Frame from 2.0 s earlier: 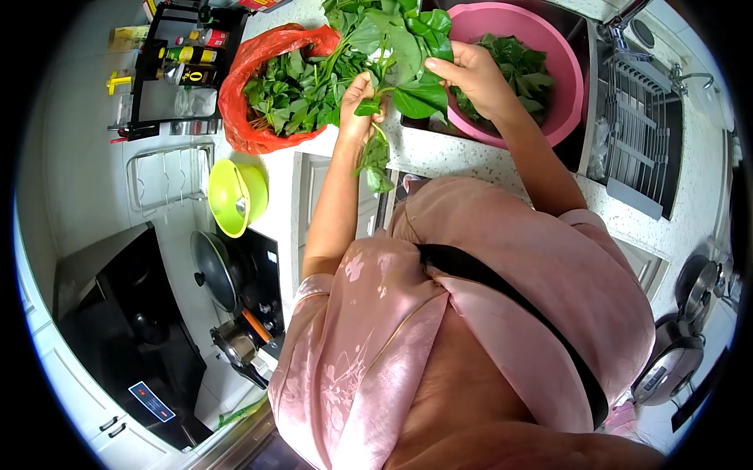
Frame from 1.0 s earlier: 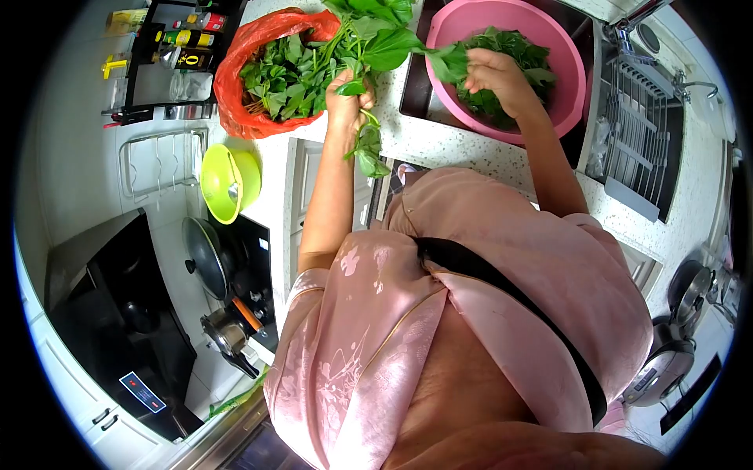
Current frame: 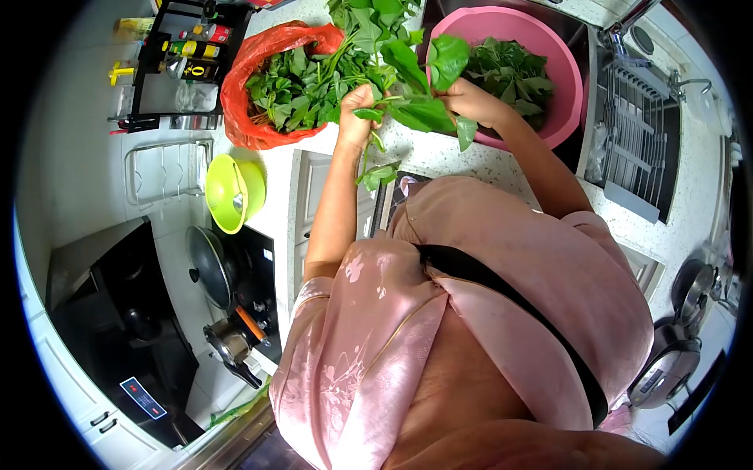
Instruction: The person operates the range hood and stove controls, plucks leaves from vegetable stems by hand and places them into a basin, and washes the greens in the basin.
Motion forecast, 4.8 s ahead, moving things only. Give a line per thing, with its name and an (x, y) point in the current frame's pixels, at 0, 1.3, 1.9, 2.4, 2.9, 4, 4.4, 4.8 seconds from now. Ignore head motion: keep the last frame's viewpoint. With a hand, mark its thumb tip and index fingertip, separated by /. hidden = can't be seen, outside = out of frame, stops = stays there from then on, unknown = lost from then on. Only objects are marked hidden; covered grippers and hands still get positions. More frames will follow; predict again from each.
bunch of leafy green stems: (391, 100) (412, 110) (414, 113) (409, 110) (406, 108) (397, 104) (393, 100) (384, 92)
left hand: (371, 84)/(385, 94) (401, 93)/(393, 107) (402, 96)/(393, 110) (396, 94)/(391, 108) (391, 97)/(388, 109) (387, 94)/(393, 100) (381, 89)/(387, 101) (369, 80)/(370, 97)
right hand: (433, 103)/(428, 111) (445, 90)/(448, 96) (443, 91)/(444, 96) (446, 116)/(450, 116) (460, 80)/(456, 83) (445, 77)/(425, 84) (433, 79)/(427, 91) (471, 70)/(465, 75)

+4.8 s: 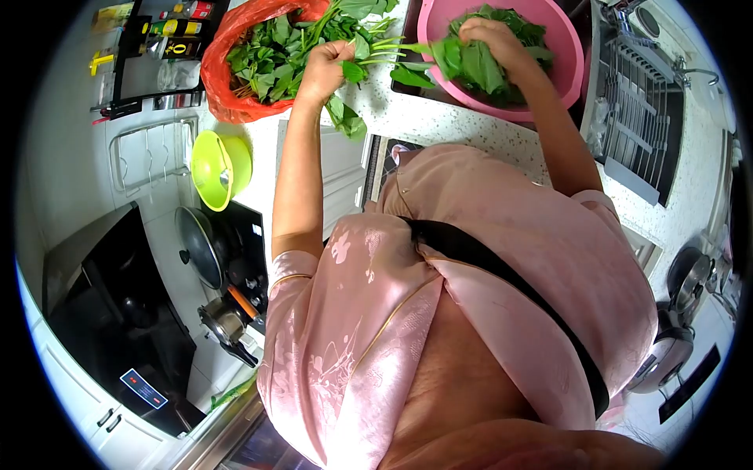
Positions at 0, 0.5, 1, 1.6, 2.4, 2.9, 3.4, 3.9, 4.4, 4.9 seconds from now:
bunch of leafy green stems: (371, 56) (380, 56) (368, 63) (404, 44) outside hidden hidden hidden hidden hidden
bunch of long leafy green stems: hidden hidden hidden hidden outside outside outside (339, 5) outside outside
heap of plucked green leaves: (504, 54) (504, 54) (504, 54) (504, 54) (504, 54) (504, 54) (491, 40) (494, 39) (499, 39) (496, 48)
left hand: (355, 44)/(357, 62) (368, 42)/(363, 51) (364, 40)/(376, 54) (397, 28)/(395, 48) outside outside (297, 29)/(292, 26) (312, 51)/(299, 46) (271, 28)/(270, 23) (229, 36)/(234, 27)
right hand: (466, 33)/(459, 39) (448, 62)/(454, 58) (488, 11)/(483, 16) (424, 46)/(416, 59) (489, 33)/(482, 36) (556, 21)/(554, 22) (471, 66)/(486, 36) (473, 54)/(496, 24) (508, 38)/(513, 26) (505, 92)/(518, 56)

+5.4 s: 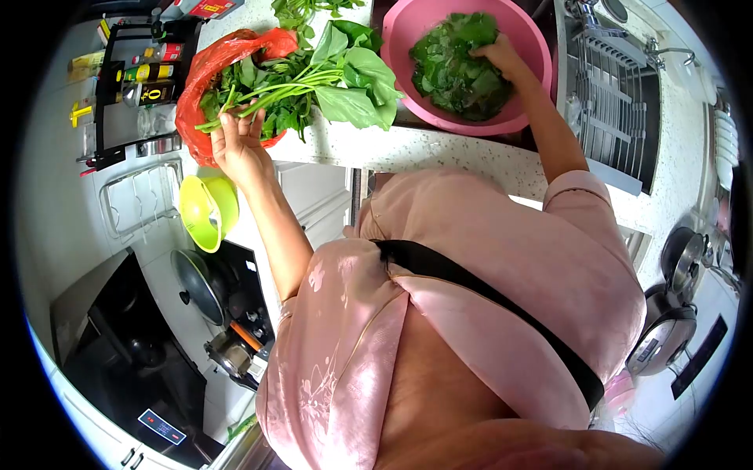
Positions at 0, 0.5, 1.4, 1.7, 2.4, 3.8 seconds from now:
bunch of long leafy green stems: (308, 82) (320, 92) (371, 74) (360, 78) (359, 95) (340, 108)
heap of plucked green leaves: (461, 66) (459, 70) (451, 104) stops
left hand: (225, 117)/(227, 105) (244, 114)/(248, 102) (348, 65)/(347, 75) (330, 53)/(332, 64) (335, 63)/(342, 64) (335, 80)/(332, 86)
right hand: (471, 48)/(470, 36) (481, 80)/(487, 57) (369, 67)/(376, 60) (385, 34)/(380, 24) (365, 61)/(366, 69) (379, 101)/(379, 108)

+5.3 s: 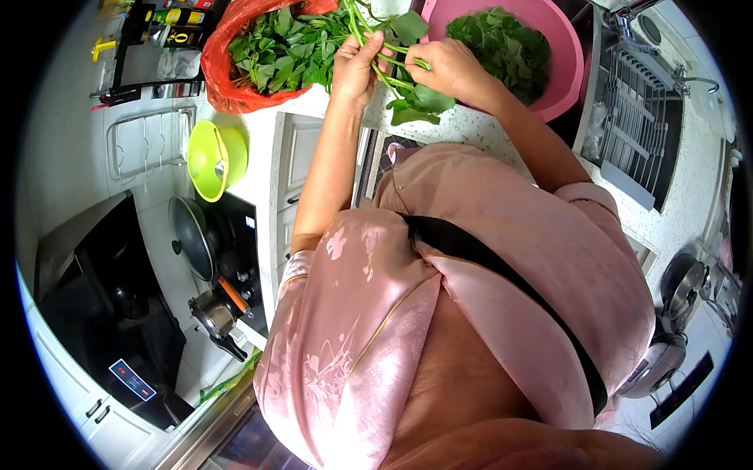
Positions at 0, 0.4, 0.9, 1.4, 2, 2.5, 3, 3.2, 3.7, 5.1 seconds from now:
bunch of long leafy green stems: (386, 65) (364, 72) (377, 78) (389, 80) (341, 34) (355, 33) (371, 29) (381, 25) (379, 1) hidden
heap of plucked green leaves: (500, 55) (500, 55) (500, 55) (500, 55) (500, 55) (500, 55) (500, 55) (500, 55) (500, 55) (485, 32)
left hand: (379, 35)/(380, 38) (342, 32)/(354, 33) (362, 35)/(375, 35) (380, 36)/(396, 38) (348, 15)/(356, 12) (328, 12)/(342, 13) (362, 10)/(366, 13) (386, 12)/(388, 15) outside/(387, 2) (343, 43)/(350, 50)
right hand: (414, 68)/(416, 65) (509, 8)/(499, 14) (434, 41)/(421, 46) (413, 57)/(404, 64) (404, 39)/(395, 54) (391, 58)/(380, 62) (420, 47)/(414, 55) (411, 55)/(410, 66) (476, 34)/(471, 35) (514, 28)/(517, 17)

